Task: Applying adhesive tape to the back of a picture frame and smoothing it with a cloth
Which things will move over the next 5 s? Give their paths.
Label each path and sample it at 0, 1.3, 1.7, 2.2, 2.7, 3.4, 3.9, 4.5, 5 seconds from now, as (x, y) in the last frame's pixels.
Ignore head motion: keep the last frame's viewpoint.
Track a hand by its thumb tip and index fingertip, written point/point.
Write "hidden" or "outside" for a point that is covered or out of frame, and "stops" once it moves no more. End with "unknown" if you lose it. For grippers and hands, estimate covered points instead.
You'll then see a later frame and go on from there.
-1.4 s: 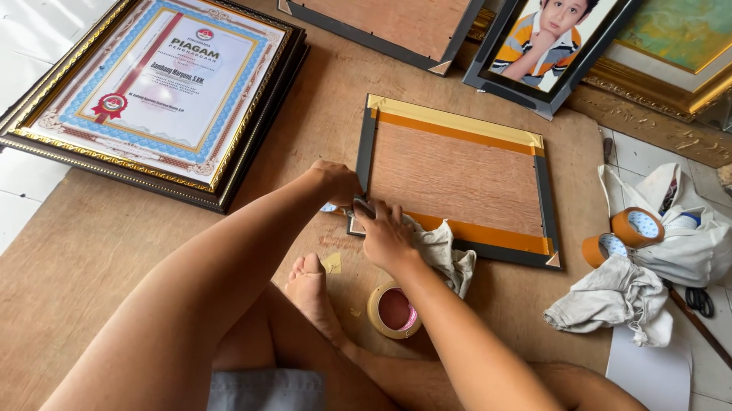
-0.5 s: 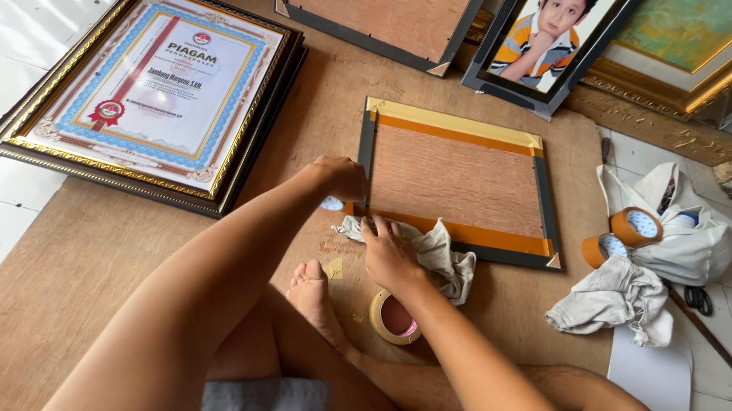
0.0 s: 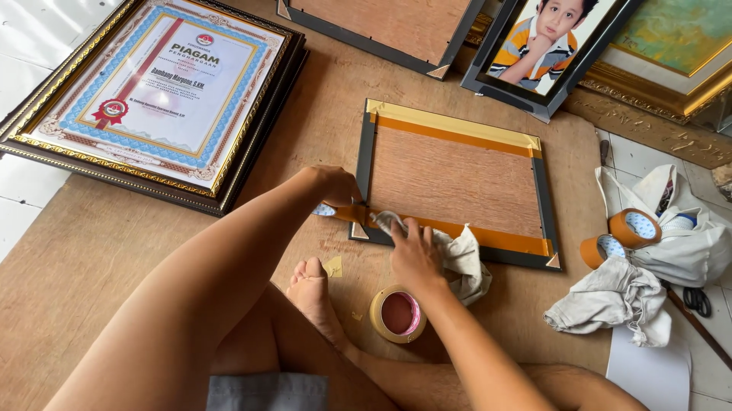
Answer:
off-white rag: (462, 260) (448, 267) (442, 264) (448, 265) (475, 284) (493, 287) stops
thin, nearly used-up brown tape roll: (327, 208) (333, 207) (331, 207) (340, 207) (313, 185) hidden hidden hidden (333, 214)
left hand: (347, 200)/(363, 202) (356, 198)/(355, 202) (357, 203)/(352, 206) (353, 202)/(348, 203) (360, 205)/(350, 198) (363, 213)/(358, 207) (368, 213)/(361, 208) (361, 212)/(359, 206) (361, 212)/(361, 206)
right hand: (398, 253)/(393, 224) (373, 243)/(364, 245) (358, 227)/(352, 210) (367, 221)/(360, 206) (509, 254)/(507, 234) (533, 265)/(545, 241) (542, 264)/(555, 244) (537, 269)/(545, 245) (517, 271)/(532, 242)

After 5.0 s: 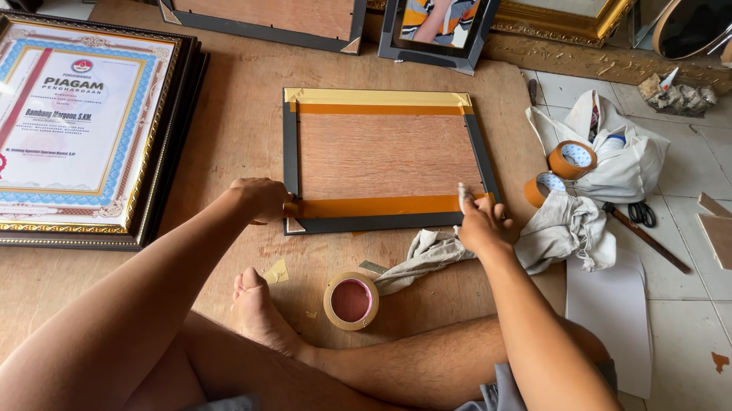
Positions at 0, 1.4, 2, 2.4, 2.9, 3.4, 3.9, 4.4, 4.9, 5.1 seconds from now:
off-white rag: (435, 251) (373, 236) (457, 284) (442, 295) stops
thin, nearly used-up brown tape roll: (261, 218) (234, 199) (228, 205) hidden hidden hidden (255, 209) (248, 211) (244, 174) (241, 153)
small metal cutter blade: (373, 267) (373, 267) (373, 267) (373, 267) (386, 260) (297, 210) (286, 203) (284, 210) (312, 194) (306, 149)
left hand: (289, 210)/(291, 203) (283, 214)/(281, 202) (283, 198)/(277, 197) (279, 206)/(272, 203) (281, 192)/(274, 181) (284, 209)/(284, 192) (277, 206)/(287, 195) (267, 203)/(271, 196) (273, 183)/(287, 170) (258, 147)/(266, 117)
right hand: (461, 229)/(470, 197) (326, 234)/(289, 219) (488, 268)/(509, 258) (381, 275)/(381, 255) (386, 267)/(389, 256) (300, 213)/(307, 216) (286, 207)/(289, 210) (285, 214)/(289, 214) (313, 201)/(320, 202) (306, 166)/(314, 173)

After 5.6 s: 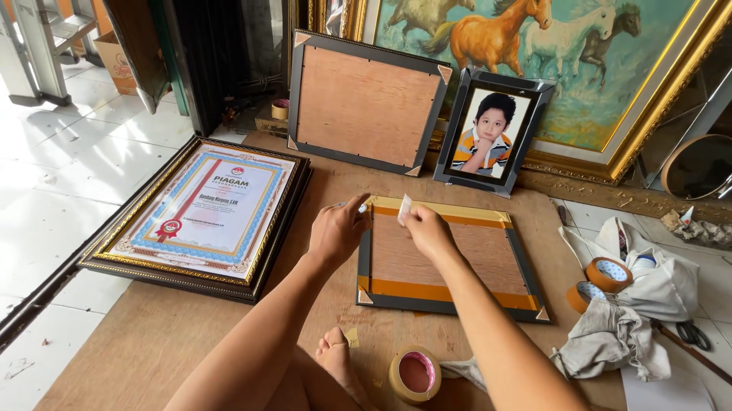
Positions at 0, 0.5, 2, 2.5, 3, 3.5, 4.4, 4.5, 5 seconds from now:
thin, nearly used-up brown tape roll: (361, 215) (395, 292) (384, 344) stops
tan tape roll with pink core: (414, 374) (414, 374) (435, 322) (441, 302) (441, 314) (432, 324) (438, 336) (437, 336) (443, 316)
small metal cutter blade: (404, 209) (449, 316) (451, 346) stops
left hand: (365, 221)/(367, 197) (407, 315)/(401, 311) (421, 312)/(420, 303) (442, 315)/(428, 318) (438, 302)/(430, 316) (431, 294)/(422, 314) (434, 292)/(435, 328) (432, 291)/(434, 326) (428, 278)/(426, 286)
right hand: (400, 219)/(400, 227) (455, 325)/(450, 332) (441, 332)/(435, 293) (428, 325)/(441, 290) (452, 297)/(443, 284) (450, 302)/(445, 297) (464, 309)/(447, 308) (461, 312)/(445, 310) (474, 294)/(453, 298)

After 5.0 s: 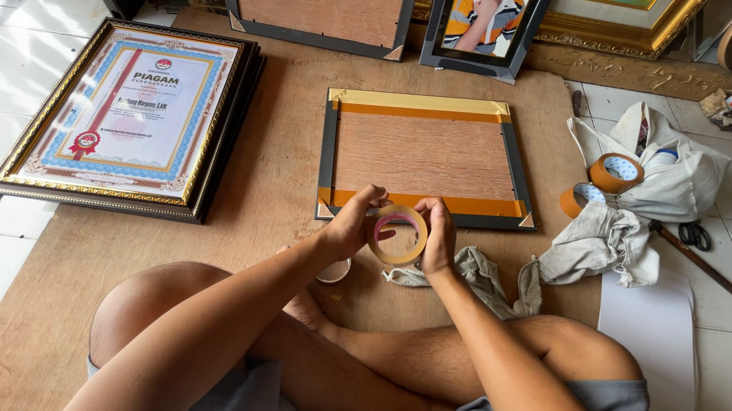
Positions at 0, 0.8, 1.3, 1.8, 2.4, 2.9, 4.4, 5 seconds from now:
tan tape roll with pink core: (397, 234) (413, 230) (401, 214) (328, 192) (279, 206) (284, 211) (292, 213) (294, 214)
left hand: (385, 189)/(389, 197) (402, 253)/(411, 228) (390, 239)/(398, 209) (338, 208)/(340, 177) (314, 201)/(292, 190) (324, 208)/(305, 196) (329, 207)/(315, 197) (327, 202)/(316, 196)
right hand: (438, 206)/(416, 211) (437, 200)/(425, 210) (425, 216)/(425, 200) (467, 195)/(480, 183) (528, 216)/(540, 211) (531, 218)/(541, 210) stops

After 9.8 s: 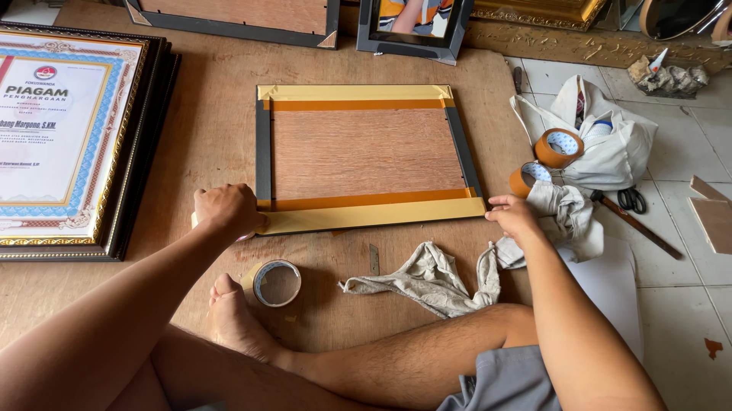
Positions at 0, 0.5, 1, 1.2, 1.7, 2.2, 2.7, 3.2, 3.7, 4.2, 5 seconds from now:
off-white rag: (432, 281) (433, 282) (439, 256) (459, 254) (446, 246) (457, 247) (451, 249) (453, 248) (453, 250) (457, 249) (402, 254)
right hand: (486, 216)/(489, 200) (433, 271)/(431, 265) (444, 236)/(445, 221) (471, 226)/(478, 214) (461, 230)/(463, 206) (469, 227)/(470, 202) (470, 233)/(472, 207) (469, 229)/(468, 200) (474, 239)/(485, 216) (467, 231)/(479, 198) (358, 248)/(339, 218)

